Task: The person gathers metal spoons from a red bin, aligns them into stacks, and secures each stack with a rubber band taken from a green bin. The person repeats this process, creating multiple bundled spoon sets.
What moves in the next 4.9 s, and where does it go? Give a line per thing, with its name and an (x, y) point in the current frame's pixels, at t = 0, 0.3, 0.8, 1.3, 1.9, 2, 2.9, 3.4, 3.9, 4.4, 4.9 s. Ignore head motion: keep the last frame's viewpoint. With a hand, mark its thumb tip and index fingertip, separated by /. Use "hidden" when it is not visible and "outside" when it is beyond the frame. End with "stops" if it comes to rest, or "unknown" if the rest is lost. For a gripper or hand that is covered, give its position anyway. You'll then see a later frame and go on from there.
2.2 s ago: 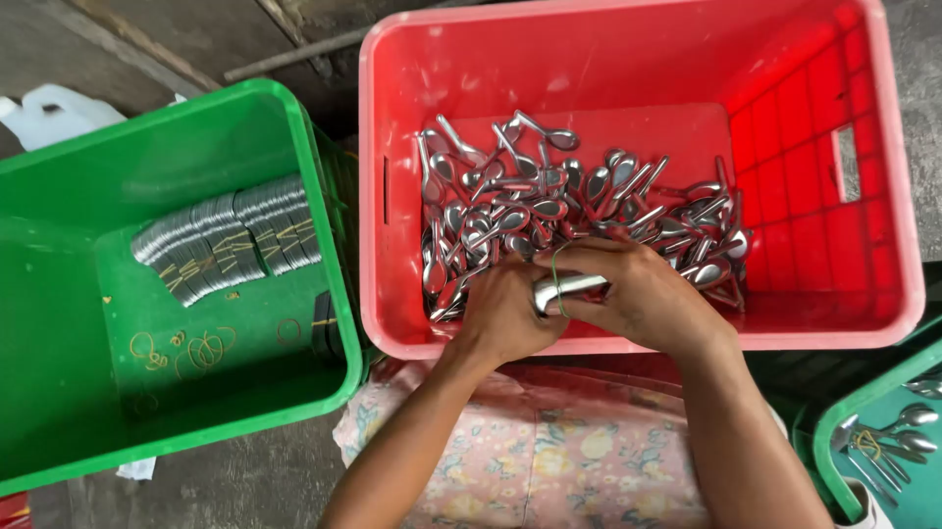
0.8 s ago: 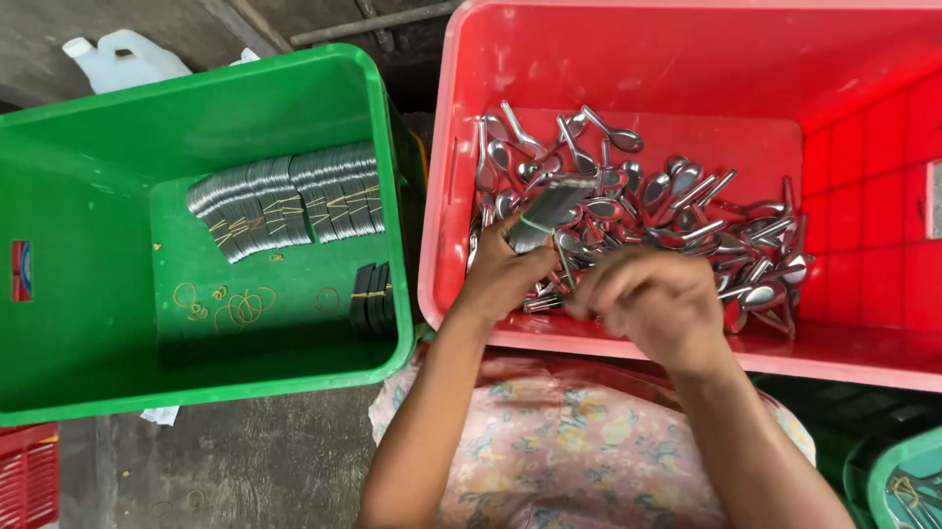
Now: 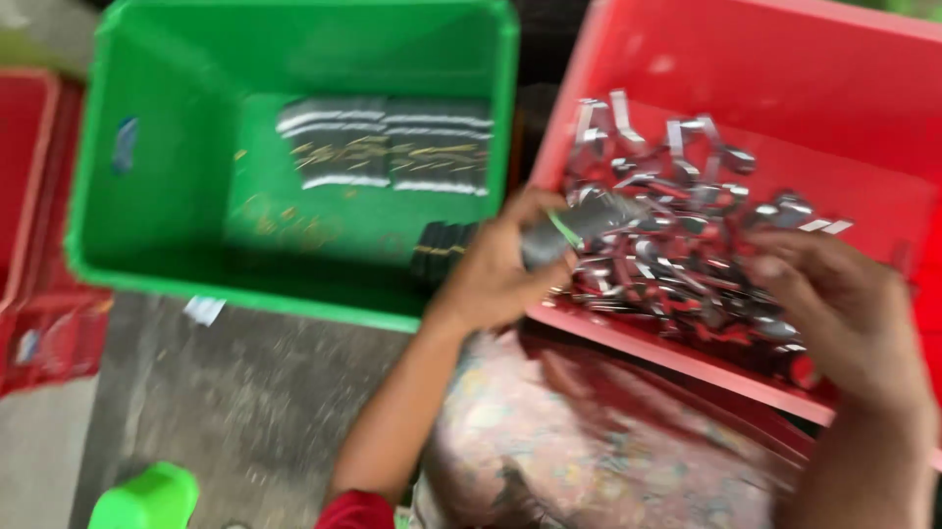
banded bundle of metal spoons: (574, 228) (356, 203) (394, 278) (384, 275) hidden hidden hidden hidden hidden hidden hidden
stack of metal spoons: hidden hidden hidden hidden hidden hidden (817, 175) (939, 172) (910, 151) outside outside
left hand: (554, 271)/(557, 217) (357, 227)/(340, 233) (366, 262)/(391, 264) (372, 288)/(375, 299) (500, 207)/(514, 186) (567, 201)/(583, 189) (677, 205)/(653, 211) (675, 233)/(660, 216) (859, 165)/(826, 200) (797, 190)/(789, 185) (844, 132)/(827, 132)
right hand: (762, 272)/(758, 243) (778, 291)/(766, 256) (764, 326)/(755, 277) (760, 285)/(743, 254) (655, 268)/(649, 245) (647, 269)/(647, 256) (788, 160)/(774, 172) outside (926, 119)/(930, 104) outside outside

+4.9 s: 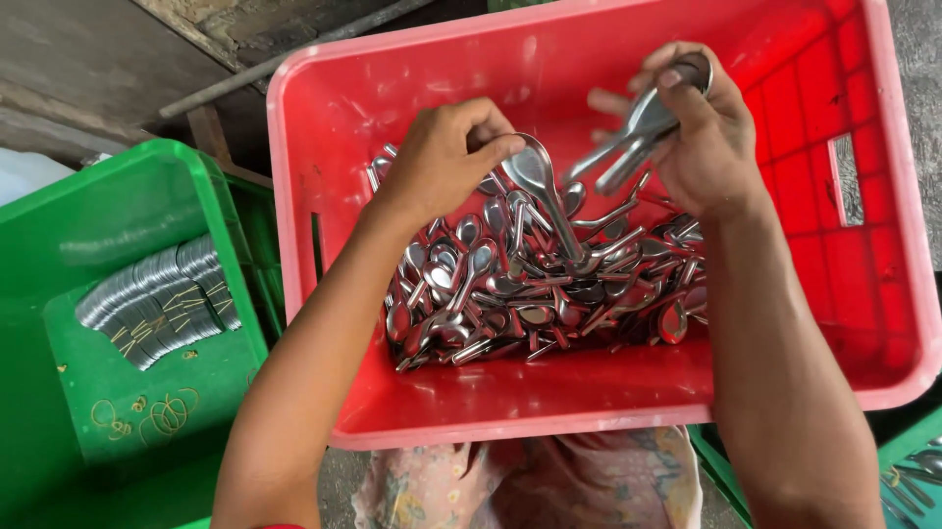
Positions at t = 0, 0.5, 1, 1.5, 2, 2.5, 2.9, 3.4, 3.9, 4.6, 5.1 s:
stack of metal spoons: (648, 118) (677, 120) (636, 119) (695, 93) (595, 150) (614, 130) (711, 116) (619, 148) (674, 116) (723, 85) (637, 123)
left hand: (524, 146)/(512, 151) (542, 174)/(561, 156) (606, 113)/(602, 147) (546, 198)/(547, 184) (578, 169)/(553, 172) (593, 142)/(585, 99) (549, 219)/(536, 189) (573, 122)/(580, 113) (511, 148)/(501, 164) (558, 145)/(535, 127) (588, 110)/(590, 106)
right hand: (658, 83)/(651, 64) (662, 72)/(675, 33) (621, 98)/(631, 87) (724, 21)/(712, 26) (572, 143)/(587, 115) (607, 110)/(610, 89) (696, 81)/(709, 48) (598, 166)/(593, 134) (644, 68)/(659, 68) (711, 47)/(726, 23) (602, 129)/(615, 101)

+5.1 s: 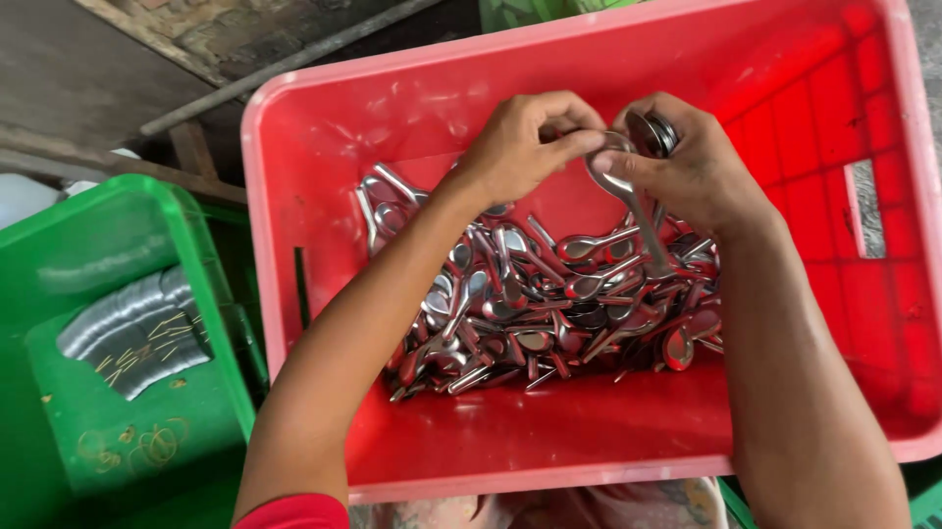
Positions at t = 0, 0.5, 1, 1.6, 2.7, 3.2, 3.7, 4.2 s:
stack of metal spoons: (645, 159) (708, 134) (637, 147) (603, 187) (619, 186) (646, 176) (564, 241) (597, 211)
left hand: (592, 143)/(594, 138) (466, 184)/(461, 177) (545, 146)/(560, 144) (527, 218)/(522, 209) (536, 165)/(543, 165) (514, 229)/(512, 229) (519, 237)/(513, 233) (510, 270)/(480, 273)
right hand: (607, 165)/(621, 134) (724, 95)/(735, 69) (641, 142)/(654, 88) (558, 192)/(580, 159) (597, 169)/(603, 141) (634, 146)/(632, 125) (532, 257)/(536, 229) (586, 192)/(574, 134)

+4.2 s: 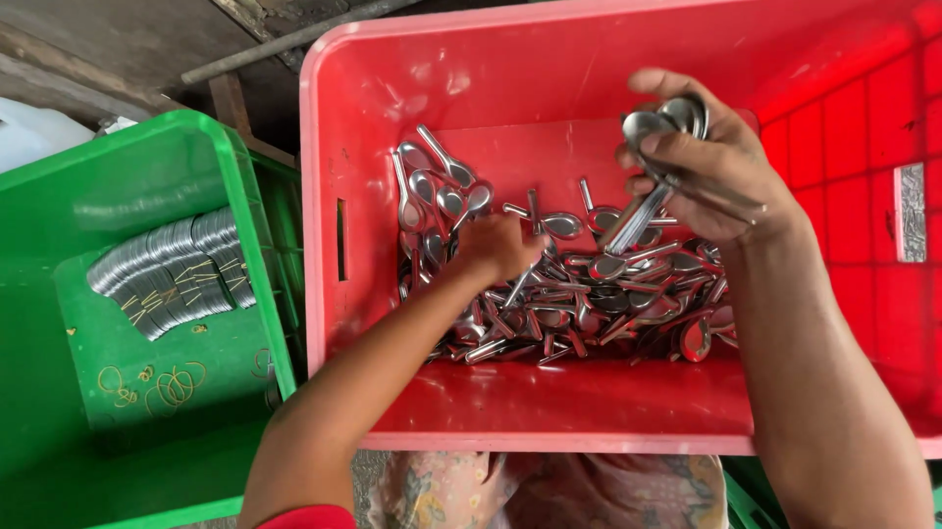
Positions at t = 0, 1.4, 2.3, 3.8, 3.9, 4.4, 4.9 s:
stack of metal spoons: (659, 165) (700, 140) (691, 143) (630, 215) (632, 218) (759, 153) (738, 144)
left hand: (542, 234)/(509, 237) (528, 215)/(520, 211) (595, 177)/(572, 193) (609, 191)/(585, 173) (619, 174)/(596, 146) (610, 204)/(580, 200) (614, 173)/(613, 171)
right hand: (652, 143)/(643, 81) (682, 80)/(705, 73) (682, 94)/(696, 67) (571, 222)/(590, 157) (585, 214)/(595, 132) (760, 101)/(799, 63) (687, 119)/(722, 78)

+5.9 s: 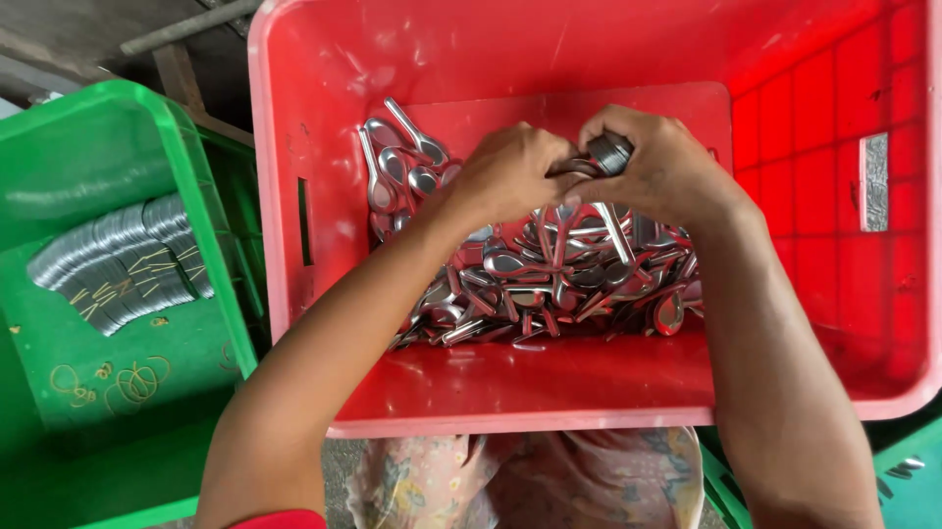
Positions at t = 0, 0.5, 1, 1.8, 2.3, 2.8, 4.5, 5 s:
stack of metal spoons: (606, 176) (695, 128) (627, 163) (568, 215) (412, 307) (351, 388) hidden hidden
yellow rubber band: hidden hidden hidden hidden hidden hidden (171, 398) (120, 381)
left hand: (582, 186)/(552, 198) (532, 179)/(503, 150) (593, 136)/(598, 129) (532, 200)/(531, 189) (360, 324)/(381, 323) (305, 386)/(336, 332) (141, 393)/(135, 387) (154, 388)/(158, 391)
right hand: (576, 199)/(591, 153) (673, 106)/(681, 52) (585, 168)/(607, 129) (527, 230)/(542, 174) (384, 295)/(389, 231) (364, 355)/(353, 331) unknown

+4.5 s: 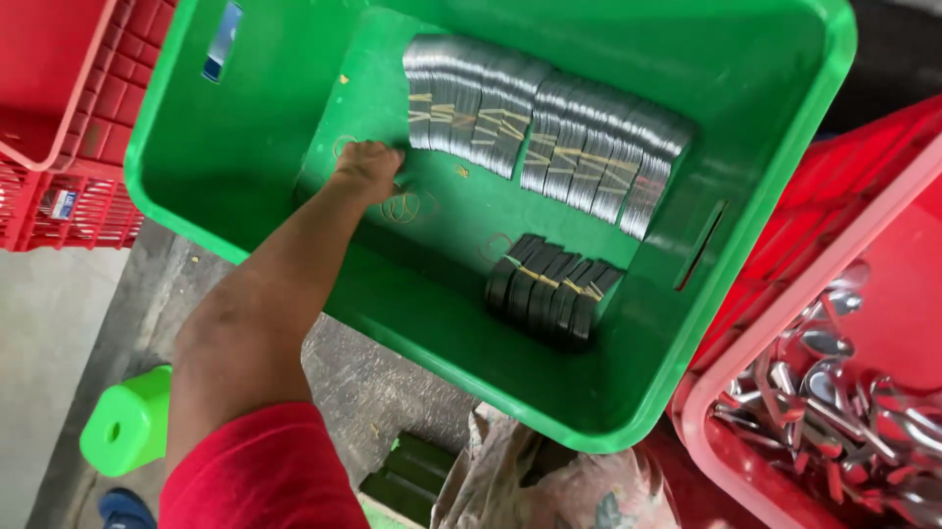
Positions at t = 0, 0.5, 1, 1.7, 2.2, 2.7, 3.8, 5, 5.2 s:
yellow rubber band: (400, 207) (444, 179) (532, 122) outside outside outside outside outside outside
left hand: (388, 185)/(384, 173) (392, 187)/(390, 191) (519, 148)/(519, 117) outside outside outside outside outside outside

